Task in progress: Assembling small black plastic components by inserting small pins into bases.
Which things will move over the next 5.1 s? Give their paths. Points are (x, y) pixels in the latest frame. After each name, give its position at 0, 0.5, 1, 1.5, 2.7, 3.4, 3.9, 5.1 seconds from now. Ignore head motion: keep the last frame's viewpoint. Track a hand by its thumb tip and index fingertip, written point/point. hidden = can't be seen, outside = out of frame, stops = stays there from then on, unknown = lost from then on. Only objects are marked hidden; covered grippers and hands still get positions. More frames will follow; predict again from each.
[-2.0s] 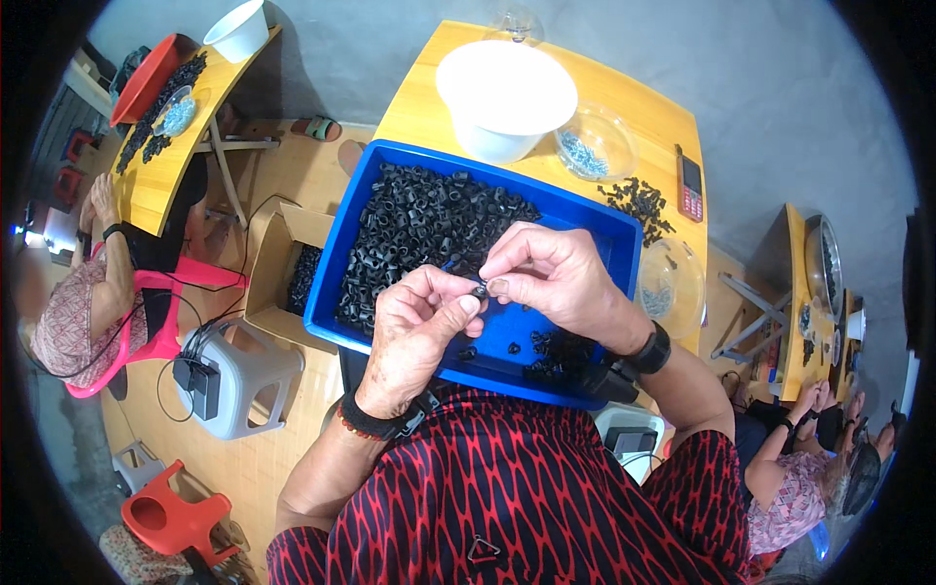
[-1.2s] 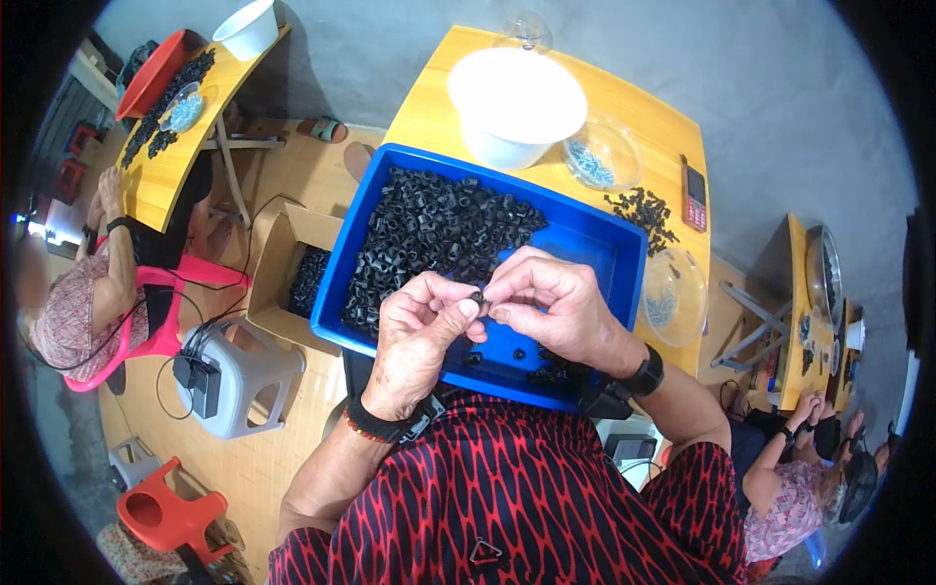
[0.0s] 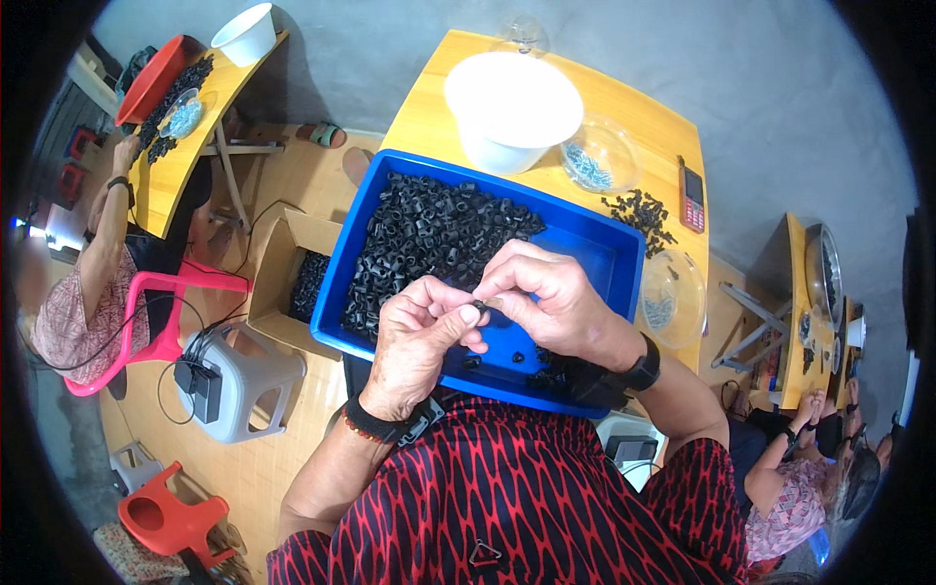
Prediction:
right hand: (492, 300)/(488, 299) (496, 300)/(496, 295) (504, 310)/(493, 307) (529, 311)/(525, 302) (506, 289)/(498, 282) (498, 296)/(485, 286) (500, 298)/(486, 291) (482, 337)/(496, 306)

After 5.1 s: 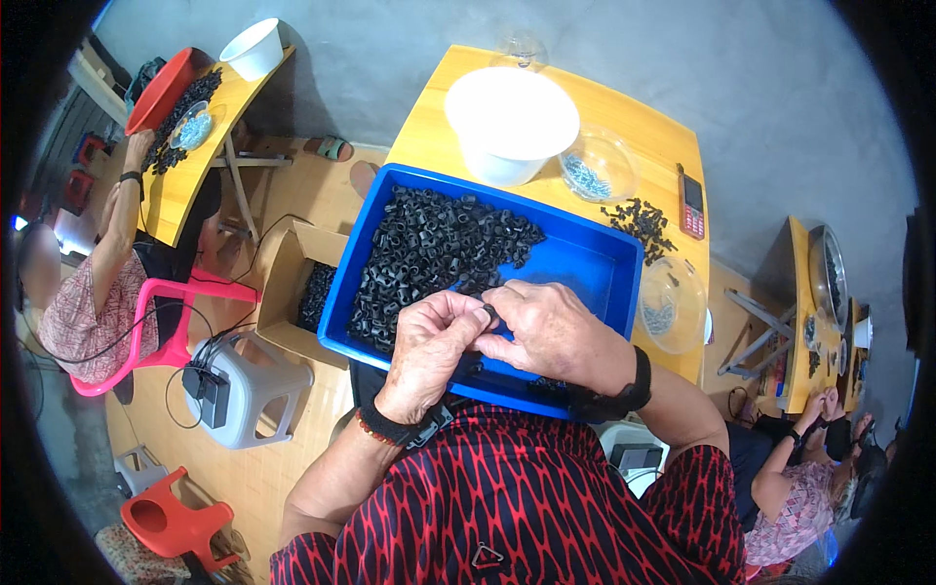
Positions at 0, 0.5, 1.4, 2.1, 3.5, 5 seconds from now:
right hand: (482, 344)/(496, 313) (489, 332)/(509, 312) (484, 333)/(498, 293) (493, 326)/(486, 285) (503, 305)/(491, 297) (484, 334)/(500, 311)

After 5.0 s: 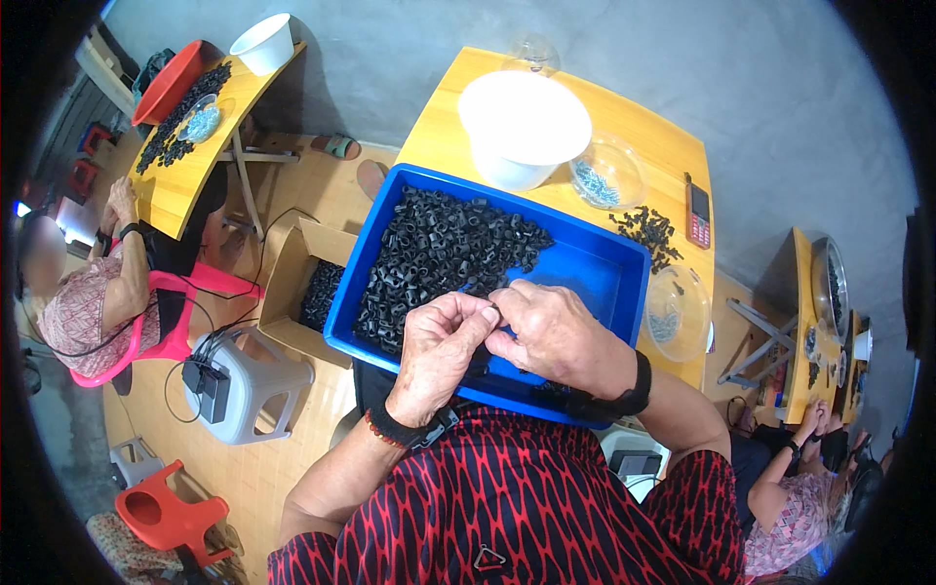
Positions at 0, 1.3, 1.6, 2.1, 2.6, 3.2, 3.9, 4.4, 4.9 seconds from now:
small black plastic base: (496, 312) (274, 288) hidden hidden hidden hidden hidden hidden hidden
small black plastic base: hidden hidden hidden (505, 321) (486, 334) (493, 319) stops
left hand: (492, 311)/(495, 314) (279, 295)/(281, 288) (270, 300)/(254, 300) (443, 332)/(440, 313) (484, 342)/(475, 328) (494, 315)/(488, 314) stops
right hand: (492, 337)/(508, 315) (532, 315)/(528, 305) (530, 316)/(524, 306) (511, 332)/(513, 312) (503, 341)/(503, 328) (684, 305)/(681, 301) (666, 312)/(666, 307) (642, 313)/(644, 307) (670, 310)/(666, 298)

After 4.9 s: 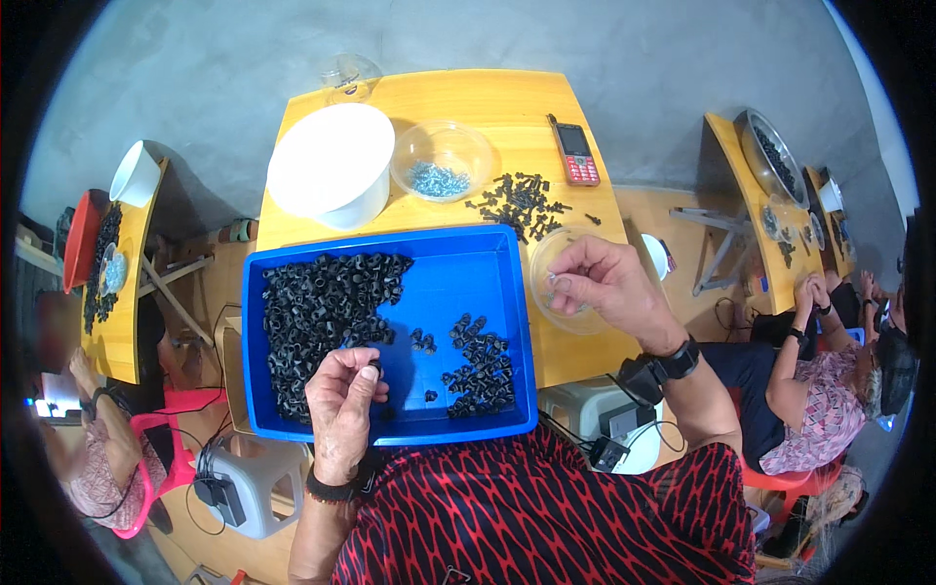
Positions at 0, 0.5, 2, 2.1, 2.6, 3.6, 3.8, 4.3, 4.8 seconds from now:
small metal spring: (553, 278) (478, 302) (406, 335) (404, 345) (386, 357) hidden hidden hidden hidden
right hand: (559, 279)/(550, 269) (487, 301)/(474, 295) (417, 338)/(404, 324) (412, 347)/(399, 328) (401, 355)/(384, 339) (397, 358)/(375, 338) (397, 360)/(380, 340) (389, 356)/(374, 343) (396, 345)/(372, 338)

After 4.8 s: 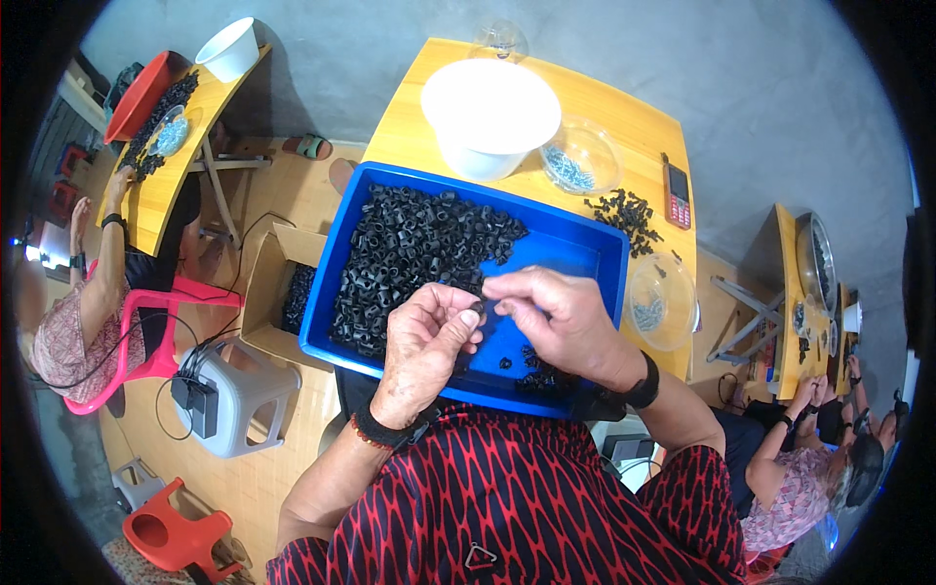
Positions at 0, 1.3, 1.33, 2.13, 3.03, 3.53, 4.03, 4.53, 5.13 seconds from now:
small black plastic base: (478, 309) (427, 291) (428, 291) (451, 300) (461, 305) stops
small black plastic pin: hidden hidden hidden (504, 287) (467, 296) (464, 301) hidden hidden hidden
left hand: (476, 312)/(471, 304) (426, 294)/(420, 286) (426, 295)/(421, 286) (449, 305)/(446, 293) (457, 310)/(456, 300) (458, 311)/(457, 300) (453, 308)/(455, 301) (463, 312)/(462, 310) (463, 314)/(465, 316)
right hand: (513, 300)/(495, 285) (520, 314)/(516, 307) (518, 315)/(517, 309) (513, 288)/(498, 277) (477, 301)/(468, 289) (475, 306)/(468, 294) (472, 312)/(466, 294) (466, 335)/(479, 312) (460, 327)/(479, 310)

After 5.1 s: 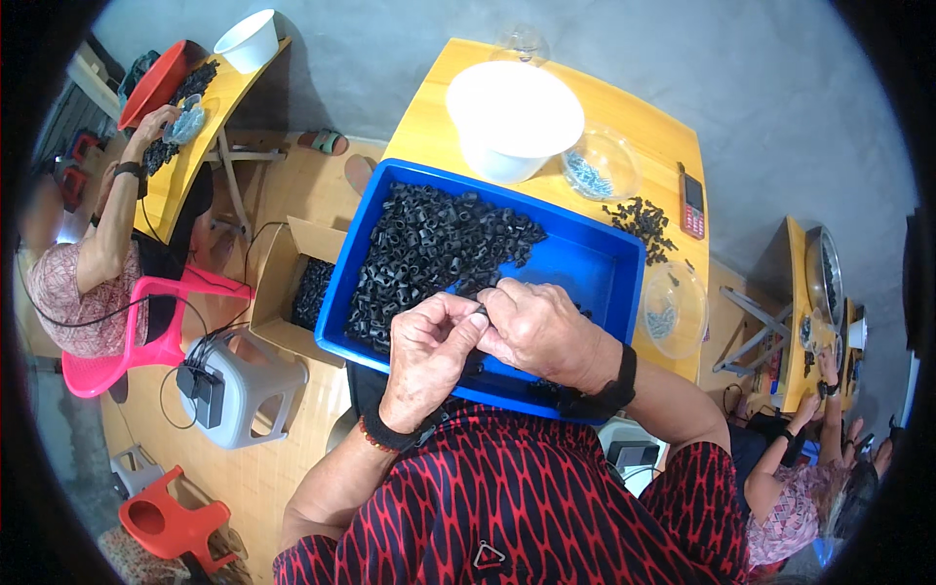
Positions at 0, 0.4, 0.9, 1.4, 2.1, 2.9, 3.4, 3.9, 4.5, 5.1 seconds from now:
small black plastic base: (483, 312) (485, 308) (276, 293) hidden hidden hidden hidden hidden hidden hidden
small black plastic base: hidden hidden hidden hidden (497, 326) (482, 329) (473, 311) (474, 312) (481, 313) (485, 314)
small metal spring: hidden hidden hidden hidden hidden hidden hidden (655, 302) (598, 295) (569, 300)
left hand: (483, 316)/(485, 318) (482, 317)/(483, 315) (279, 302)/(279, 296) (266, 305)/(258, 305) (449, 348)/(445, 321) (475, 323)/(479, 320) (462, 303)/(470, 300) (466, 305)/(474, 300) (474, 309)/(484, 303) (480, 313)/(486, 304)
right hand: (479, 329)/(499, 312) (484, 327)/(497, 307) (554, 305)/(546, 297) (516, 305)/(505, 294) (506, 335)/(505, 317) (635, 307)/(635, 299) (669, 308)/(668, 306) (661, 304)/(663, 302) (608, 297)/(597, 280) (578, 297)/(564, 285)

